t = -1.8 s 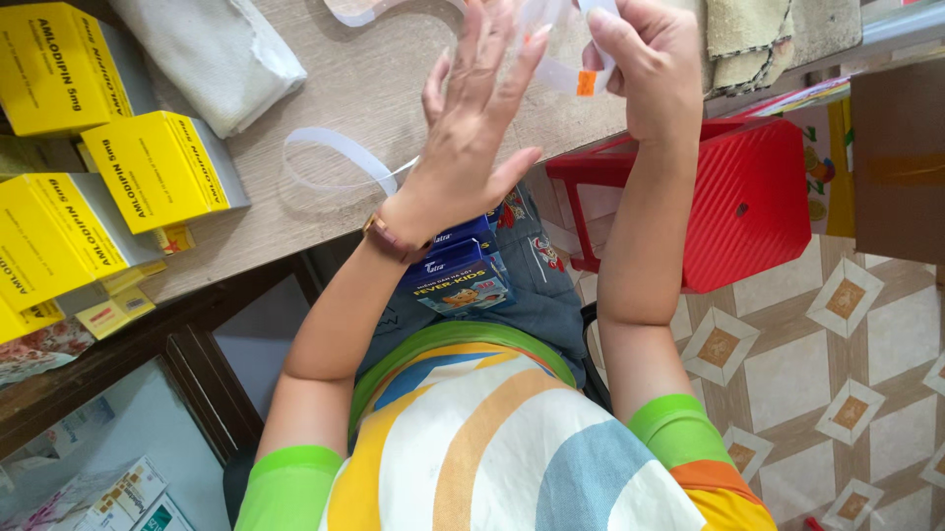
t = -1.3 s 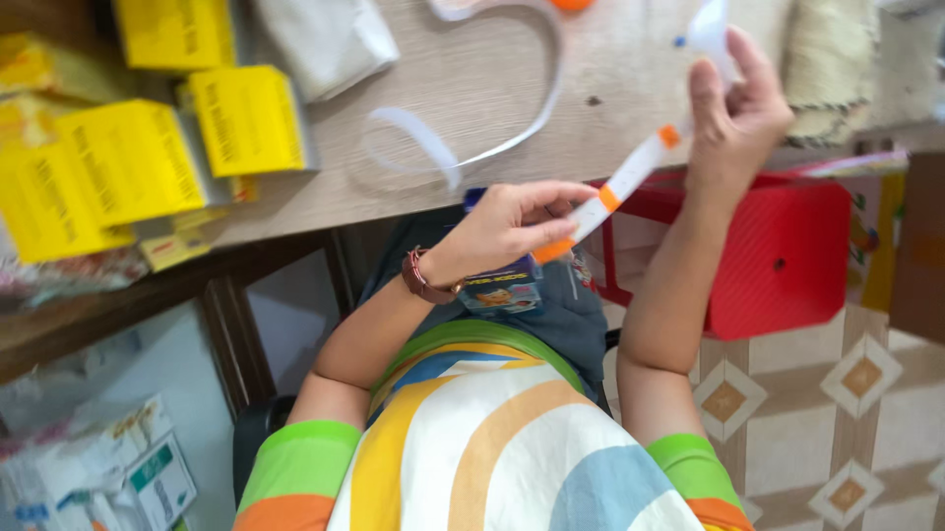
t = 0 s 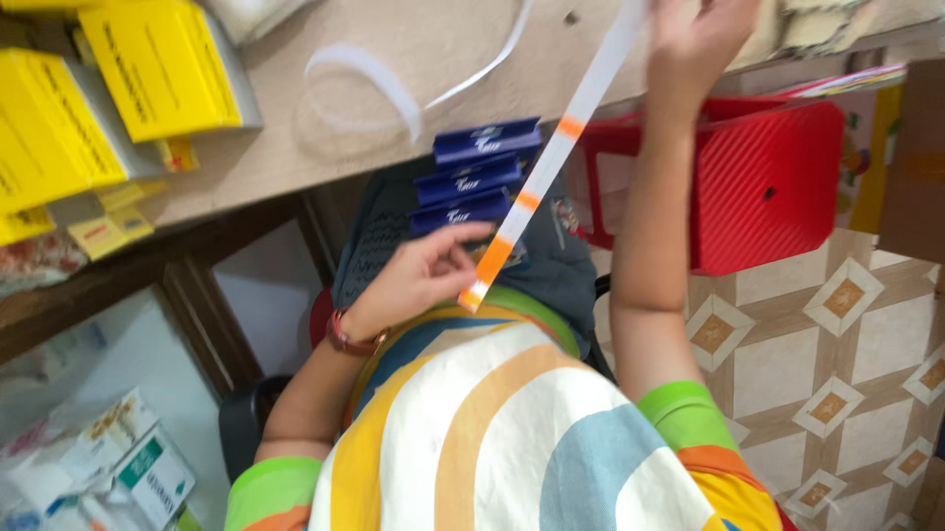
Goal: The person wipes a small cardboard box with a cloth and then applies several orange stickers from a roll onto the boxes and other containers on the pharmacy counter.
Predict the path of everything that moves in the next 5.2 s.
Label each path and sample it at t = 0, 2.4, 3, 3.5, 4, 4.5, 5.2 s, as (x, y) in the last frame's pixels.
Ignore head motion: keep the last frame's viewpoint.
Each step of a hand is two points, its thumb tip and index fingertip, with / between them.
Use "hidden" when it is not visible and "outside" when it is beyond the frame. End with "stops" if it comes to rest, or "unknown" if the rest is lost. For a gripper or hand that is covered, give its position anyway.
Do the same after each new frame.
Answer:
orange sticker strip with green core: (458, 89) outside outside (448, 12) outside outside (455, 97)

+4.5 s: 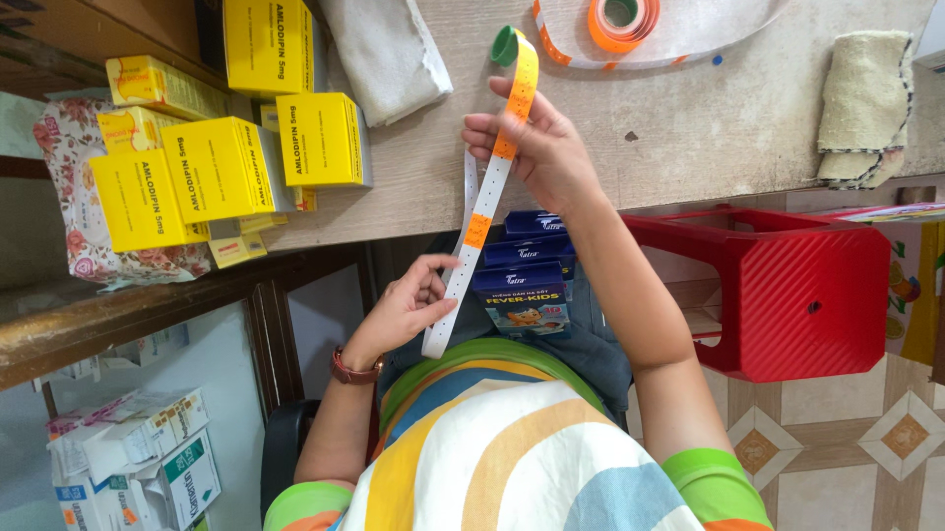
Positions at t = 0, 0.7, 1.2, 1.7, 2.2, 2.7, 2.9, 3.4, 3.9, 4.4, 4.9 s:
orange sticker strip with green core: (511, 125) (504, 184) (469, 212) (360, 173) (514, 154) (478, 147) (497, 147) (496, 157) (499, 160) (494, 147) (435, 95)
blue Fever-Kids box: (524, 301) (524, 301) (522, 321) (585, 315) (569, 205) (536, 179) (547, 179) (538, 146) stops
blue Fever-Kids box: (529, 252) (529, 252) (529, 279) (602, 242) (577, 68) (512, 43) (521, 44) (532, 49) stops
blue Fever-Kids box: (536, 224) (536, 224) (549, 244) (621, 195) (577, 55) (507, 56) (523, 54) (546, 50) stops
left hand: (454, 304)/(456, 264) (489, 229)/(488, 221) (466, 259)/(461, 250) (367, 191)/(357, 183) (507, 178)/(508, 176) (483, 175)/(495, 171) (503, 163)/(513, 158) (495, 192)/(495, 187) (498, 216)/(495, 199) (508, 201)/(503, 188) (440, 112)/(433, 99)
right hand: (508, 114)/(495, 81) (580, 189)/(566, 160) (529, 331)/(594, 251) (603, 313)/(607, 272) (598, 192)/(603, 166) (547, 180)/(590, 103) (563, 168)/(598, 99) (605, 170)/(614, 133) (508, 200)/(511, 175) (520, 195)/(517, 173) (608, 144)/(605, 133)

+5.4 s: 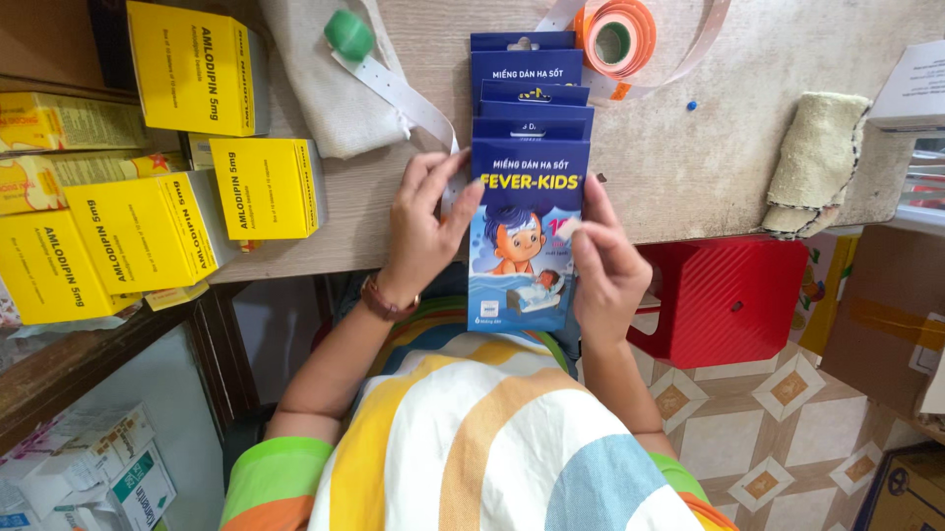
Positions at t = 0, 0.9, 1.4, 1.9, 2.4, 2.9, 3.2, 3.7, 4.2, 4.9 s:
orange sticker strip with green core: (402, 97) (436, 111) (454, 125) (457, 131) (456, 131) (458, 131) (457, 130) (457, 131) (461, 132) (465, 146)
blue Fever-Kids box: (524, 229) (514, 249) (520, 263) (510, 260) (506, 263) (508, 263) (508, 263) (510, 264) (522, 268) (526, 272)
left hand: (479, 187)/(466, 153) (506, 229)/(492, 188) (509, 252)/(499, 207) (509, 246)/(495, 199) (513, 249)/(499, 201) (513, 248)/(499, 200) (513, 249)/(500, 201) (513, 249)/(500, 201) (514, 250)/(502, 203) (515, 255)/(508, 210)
right hand: (577, 236)/(570, 224) (524, 147)/(519, 133) (537, 141)/(537, 131) (549, 204)/(539, 188) (538, 207)/(535, 193) (537, 207)/(536, 193) (538, 206)/(536, 191) (535, 207)/(531, 186) (532, 201)/(532, 169) (527, 202)/(528, 190)

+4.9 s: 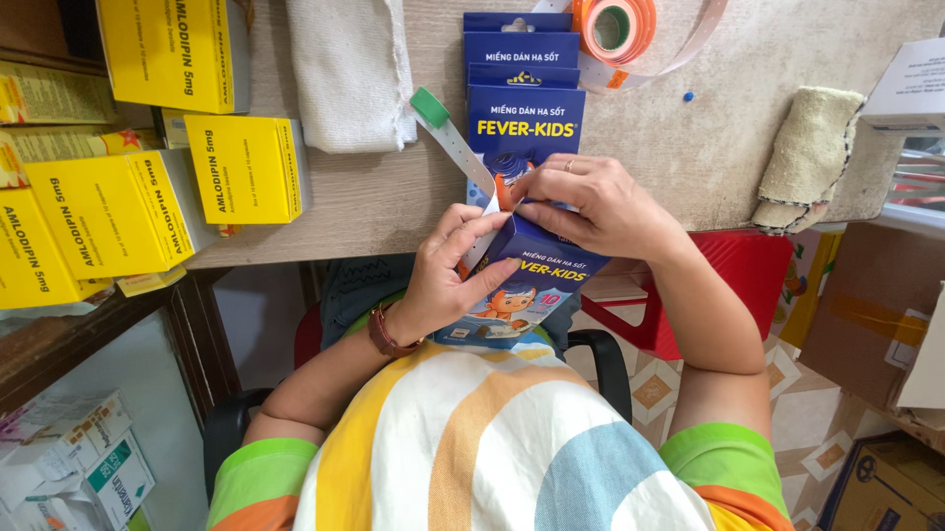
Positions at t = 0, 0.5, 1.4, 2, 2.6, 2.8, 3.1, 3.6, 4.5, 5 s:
orange sticker strip with green core: (465, 155) (462, 159) (457, 201) (446, 203) (405, 109) (451, 87) (440, 112) (460, 228) (472, 279) (474, 268)
blue Fever-Kids box: (524, 283) (549, 261) (697, 185) stops
blue Fever-Kids box: (524, 136) (524, 136) (524, 136) (524, 136) (524, 136) (513, 199) (514, 217) (486, 319) (487, 352) (480, 351)
left hand: (514, 266)/(508, 220) (517, 251)/(507, 196) (439, 264)/(445, 235) (446, 262)/(446, 247) (425, 196)/(429, 167) (475, 168)/(459, 124) (463, 217)/(448, 169) (443, 298)/(458, 302) (461, 330)/(476, 342) (456, 319)/(482, 329)
right hand: (527, 213)/(528, 201) (591, 258)/(656, 178) (500, 263)/(498, 237) (458, 261)/(458, 248) (579, 207)/(573, 193) (562, 212)/(553, 203) (555, 256)/(548, 255) (515, 351)/(511, 350) (534, 391)/(534, 389) (497, 366)/(499, 367)

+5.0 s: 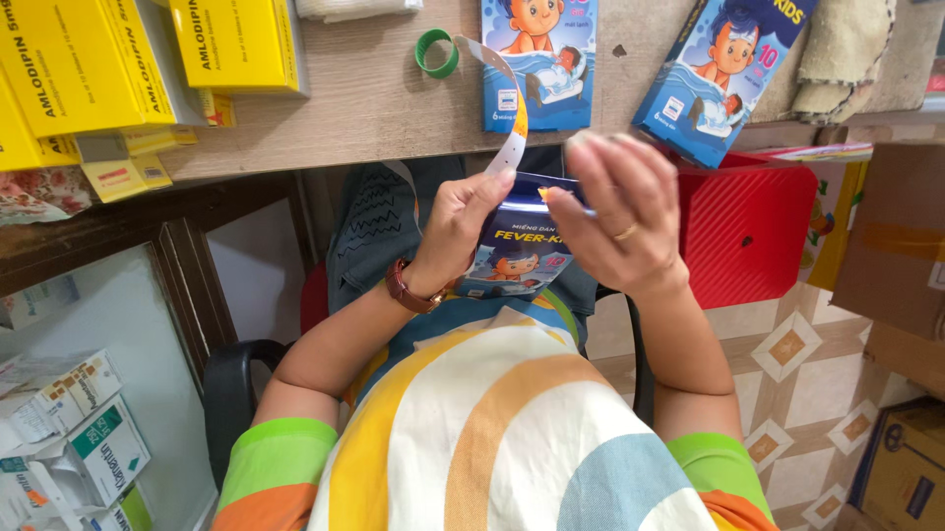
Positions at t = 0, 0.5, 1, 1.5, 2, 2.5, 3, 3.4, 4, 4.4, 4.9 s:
orange sticker strip with green core: (518, 121) (516, 117) (521, 115) (520, 115) (520, 114) (515, 117) (520, 118) (492, 62) (477, 67) (467, 90) (475, 84)
blue Fever-Kids box: (520, 243) (509, 243) (514, 243) (513, 242) (514, 242) (526, 240) (530, 247) (543, 211) (731, 68) stops
left hand: (502, 179)/(526, 200) (501, 177)/(530, 183) (504, 177)/(534, 176) (504, 176)/(534, 172) (501, 174)/(534, 171) (500, 173)/(533, 186) (535, 228)/(539, 195) (524, 169)/(534, 137) (494, 163)/(464, 87) (478, 183)/(464, 128) (467, 155)/(469, 137)
right hand: (556, 198)/(561, 190) (537, 195)/(532, 183) (534, 193)/(533, 182) (533, 193)/(530, 181) (526, 196)/(527, 178) (528, 188)/(547, 163) (530, 181)/(558, 171) (605, 228)/(674, 133) (727, 83)/(746, 59) (479, 140)/(498, 78) (476, 138)/(485, 109)

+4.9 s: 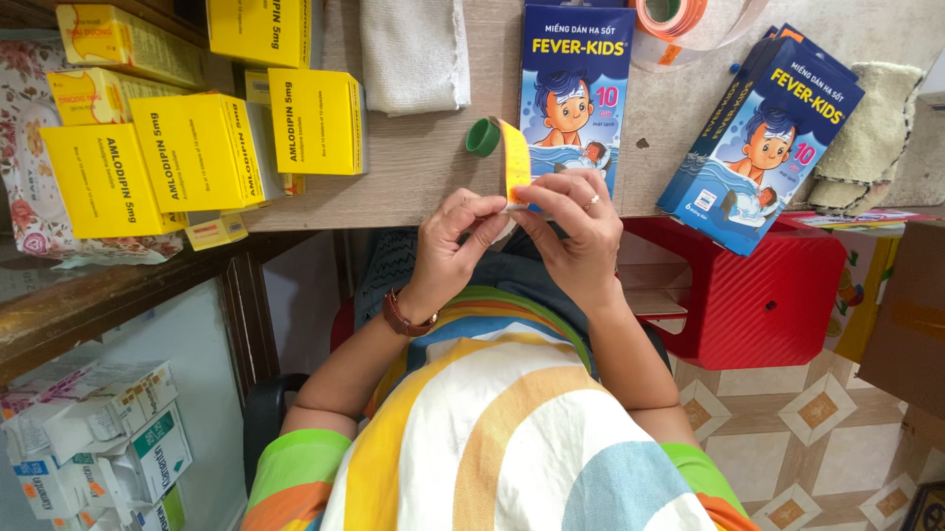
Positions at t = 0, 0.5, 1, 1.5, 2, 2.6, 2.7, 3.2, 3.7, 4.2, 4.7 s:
orange sticker strip with green core: (515, 162) (512, 154) (508, 87) (499, 127) (551, 197) (552, 218) (555, 217) stops
blue Fever-Kids box: (573, 100) (573, 100) (563, 119) (568, 228) (556, 300) (560, 316) stops
left hand: (503, 222)/(506, 205) (483, 202)/(489, 185) (511, 166)/(506, 131) (502, 203)/(505, 178) (532, 212)/(519, 240) (553, 237)/(545, 260) (556, 242)/(548, 260) (560, 273)/(558, 263) (565, 272)/(564, 261) (567, 272)/(566, 262) (560, 265)/(559, 259)
right hand: (513, 212)/(524, 190) (556, 181)/(557, 169) (597, 184)/(601, 149) (583, 282)/(571, 261) (592, 367)/(571, 324) (616, 238)/(619, 238) (605, 238)/(620, 238) (581, 251)/(596, 251) (581, 258)/(593, 250) (582, 262)/(596, 251) (602, 254)/(609, 230)

